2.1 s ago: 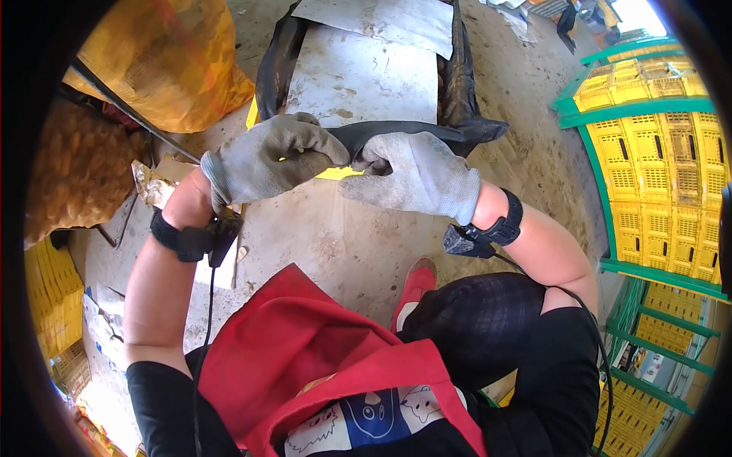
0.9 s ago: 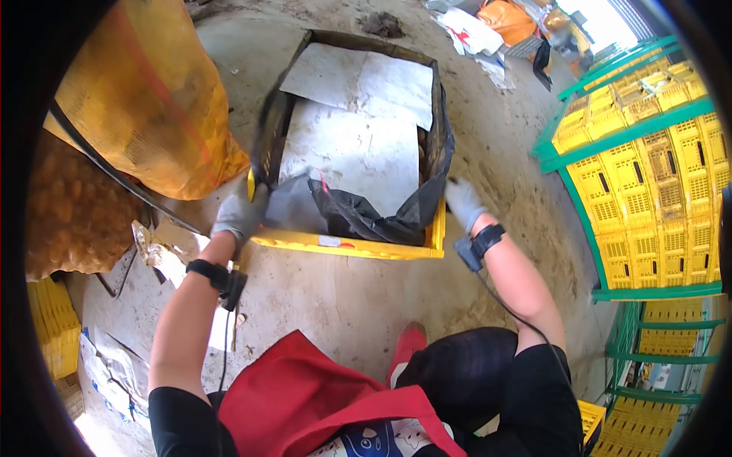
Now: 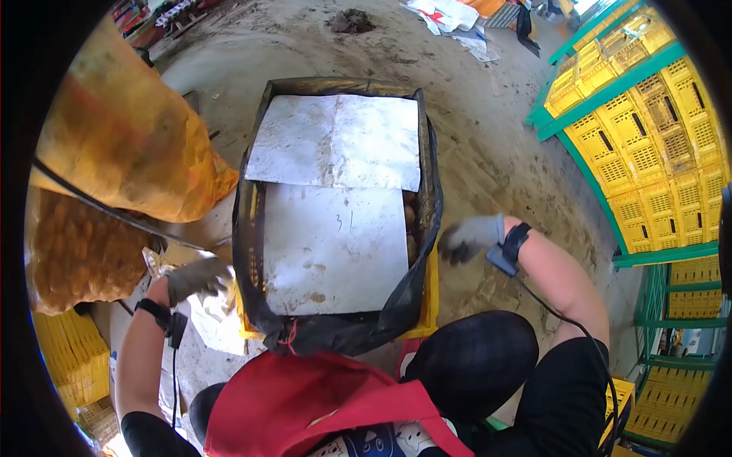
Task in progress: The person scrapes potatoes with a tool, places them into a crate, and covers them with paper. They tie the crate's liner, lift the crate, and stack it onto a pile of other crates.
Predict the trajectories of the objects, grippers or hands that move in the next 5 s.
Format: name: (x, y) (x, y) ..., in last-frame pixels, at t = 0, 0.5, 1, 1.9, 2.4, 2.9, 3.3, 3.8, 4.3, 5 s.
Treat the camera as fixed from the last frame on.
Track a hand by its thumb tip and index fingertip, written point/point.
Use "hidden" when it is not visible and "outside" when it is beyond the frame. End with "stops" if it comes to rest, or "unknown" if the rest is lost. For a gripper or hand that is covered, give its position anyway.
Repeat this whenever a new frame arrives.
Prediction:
black mesh crate liner: (337, 217) (340, 193) (333, 191) (342, 195) (335, 185) (331, 181) (333, 183) stops
left hand: (227, 268)/(232, 265) (253, 124)/(263, 129) (240, 89)/(244, 82) (289, 89)/(289, 81) (318, 104)/(325, 85) (355, 118)/(362, 92) (355, 119)/(347, 88) (338, 103)/(336, 94) (337, 105)/(336, 98) (363, 112)/(348, 83)
right hand: (445, 243)/(440, 239) (433, 115)/(423, 131) (447, 76)/(446, 76) (422, 105)/(428, 77) (370, 75)/(372, 69) (368, 79)/(366, 82) (374, 82)/(373, 82) (374, 88)/(373, 84) (371, 76)/(377, 91) (348, 94)/(347, 100)

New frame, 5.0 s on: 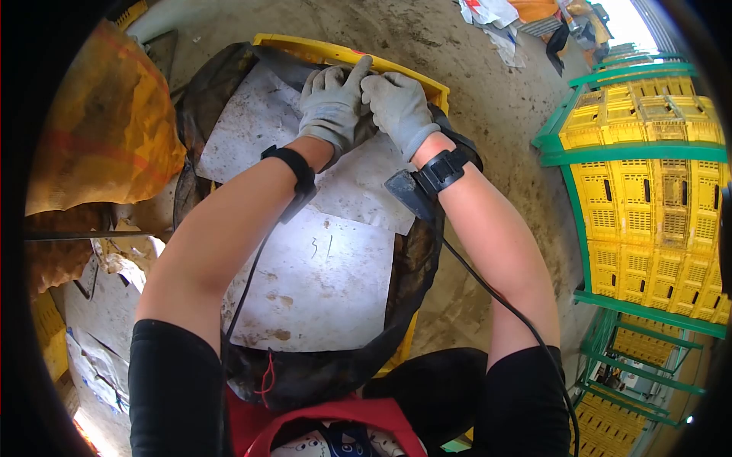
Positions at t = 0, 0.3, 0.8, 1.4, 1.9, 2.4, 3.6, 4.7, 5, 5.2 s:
black mesh crate liner: (315, 223) (314, 222) (313, 232) (277, 345) (264, 333) (260, 300) (266, 299) (296, 252) (294, 274) (299, 263)
red drawstring: (268, 377) (268, 377) (390, 104) (266, 205) (329, 278) (274, 242) (296, 244) (333, 229) (341, 231) (334, 223)
left hand: (374, 108)/(366, 64) (368, 98)/(366, 80) (388, 112)/(393, 82) (246, 287)/(249, 240) (241, 282)/(260, 278) (309, 322)/(327, 312) (300, 318)/(319, 330) (250, 280)/(267, 272) (258, 295)/(286, 305) (274, 221)/(289, 244)
right hand: (362, 81)/(359, 88) (364, 93)/(362, 100) (401, 111)/(402, 118) (281, 338)/(268, 313) (315, 353)/(315, 340) (223, 230)/(224, 208) (290, 180)/(292, 134) (382, 209)/(391, 209) (379, 198)/(388, 197) (371, 195)/(380, 198)

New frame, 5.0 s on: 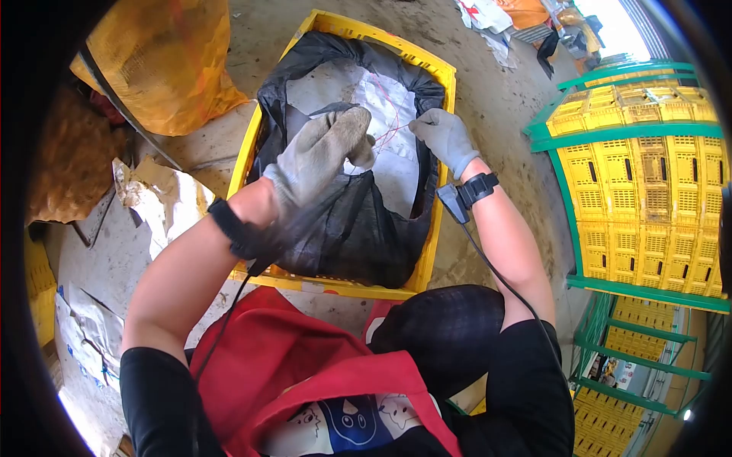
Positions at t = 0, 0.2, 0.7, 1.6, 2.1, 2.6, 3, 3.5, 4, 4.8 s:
red drawstring: (389, 135) (380, 135) (367, 138) (378, 134) (383, 125) (346, 123) (340, 125) (346, 133) (348, 126) (358, 132)
left hand: (361, 113)/(364, 147) (344, 114)/(349, 137) (354, 147)/(365, 149) (372, 87)/(377, 110) (375, 136)/(361, 135) (345, 100)/(341, 130) (306, 95)/(311, 118) (335, 67)/(329, 51) (342, 134)/(346, 114) (343, 145)/(351, 121)
right hand: (412, 124)/(417, 128) (409, 117)/(414, 123) (385, 106)/(374, 114) (394, 120)/(395, 123) (407, 122)/(405, 119) (364, 117)/(360, 96) (355, 129)/(356, 126) (355, 119)/(351, 128) (361, 123)/(353, 125) (359, 136)/(356, 129)

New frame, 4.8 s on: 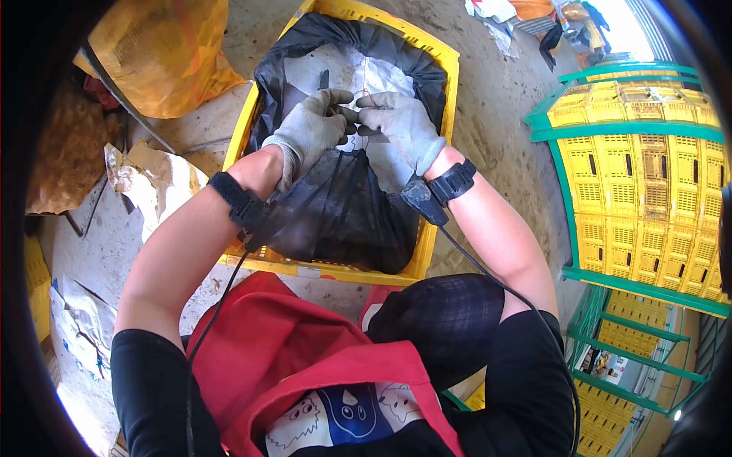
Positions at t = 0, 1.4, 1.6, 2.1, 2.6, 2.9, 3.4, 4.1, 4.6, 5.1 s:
left hand: (344, 124)/(352, 100) (346, 106)/(348, 106) (338, 105)/(339, 103) (291, 92)/(284, 63) (278, 89)/(279, 55) (259, 103)/(261, 63) (258, 104)/(257, 69) (318, 266)/(281, 297) (338, 283)/(321, 300) (305, 260)/(304, 277)
right hand: (360, 115)/(357, 108) (368, 103)/(373, 85) (378, 113)/(382, 95) (404, 117)/(408, 95) (413, 65)/(421, 42) (389, 18)/(396, 14) (375, 20)/(392, 26) (376, 24)/(384, 24) (382, 31)/(382, 30) (380, 27)/(382, 28)

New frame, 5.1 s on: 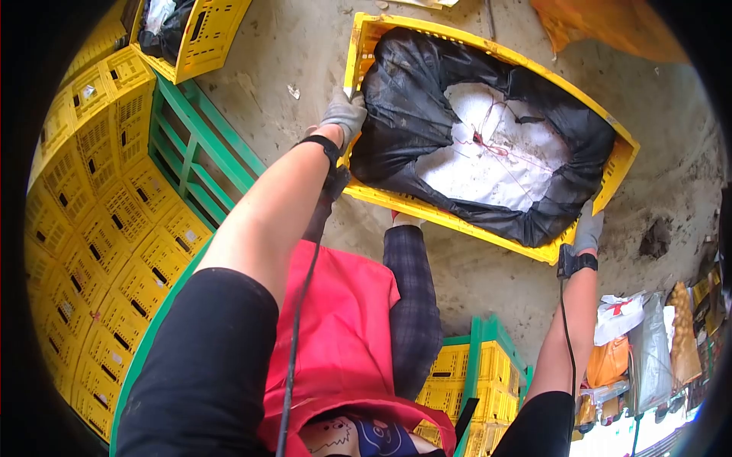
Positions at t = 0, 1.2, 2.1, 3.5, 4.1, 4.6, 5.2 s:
yellow plastic crate: (486, 137) (355, 122) (320, 139) (270, 146) (291, 147) (288, 145) (295, 143)
left hand: (362, 94)/(347, 93) (183, 115)/(190, 123) (160, 224)/(158, 234) (287, 282)/(306, 281) (288, 278)/(304, 280) (291, 273)/(307, 277) (335, 267)/(350, 276)
right hand: (589, 198)/(591, 199) (573, 206)/(575, 216) (545, 152)/(545, 136) (330, 157)/(349, 136) (395, 76)/(409, 50) (437, 222)/(387, 147) outside

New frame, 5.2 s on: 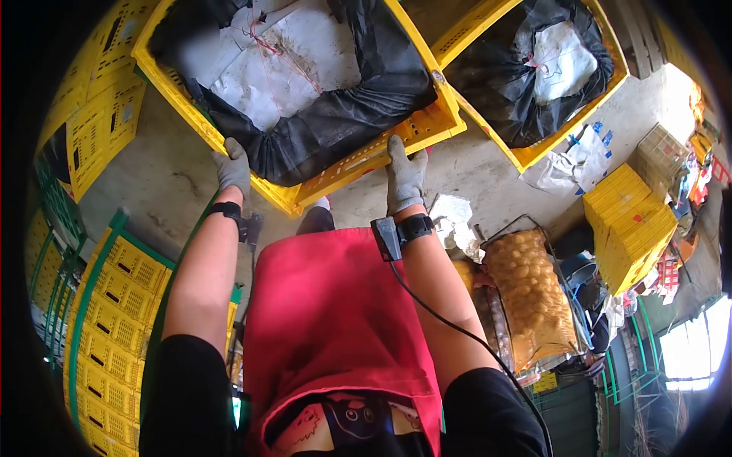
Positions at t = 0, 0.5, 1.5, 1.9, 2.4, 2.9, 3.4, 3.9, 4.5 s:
yellow plastic crate: (297, 74) (305, 84) (303, 84) (287, 67) (263, 34) (283, 32) (275, 31) (266, 56) (269, 63)
left hand: (232, 139)/(219, 148) (238, 140)/(226, 146) (263, 166)/(262, 161) (231, 129)/(227, 136) (179, 54)/(147, 57) outside (146, 27)/(142, 17) (188, 113)/(200, 116) (210, 135)/(211, 135)
right hand: (397, 136)/(403, 135) (347, 170)/(360, 148) (389, 166)/(412, 161) (416, 127)/(404, 123) (414, 123)/(401, 120) (403, 139)/(399, 136) (386, 121)/(388, 119) (389, 121)/(393, 119) (385, 128)/(388, 123)

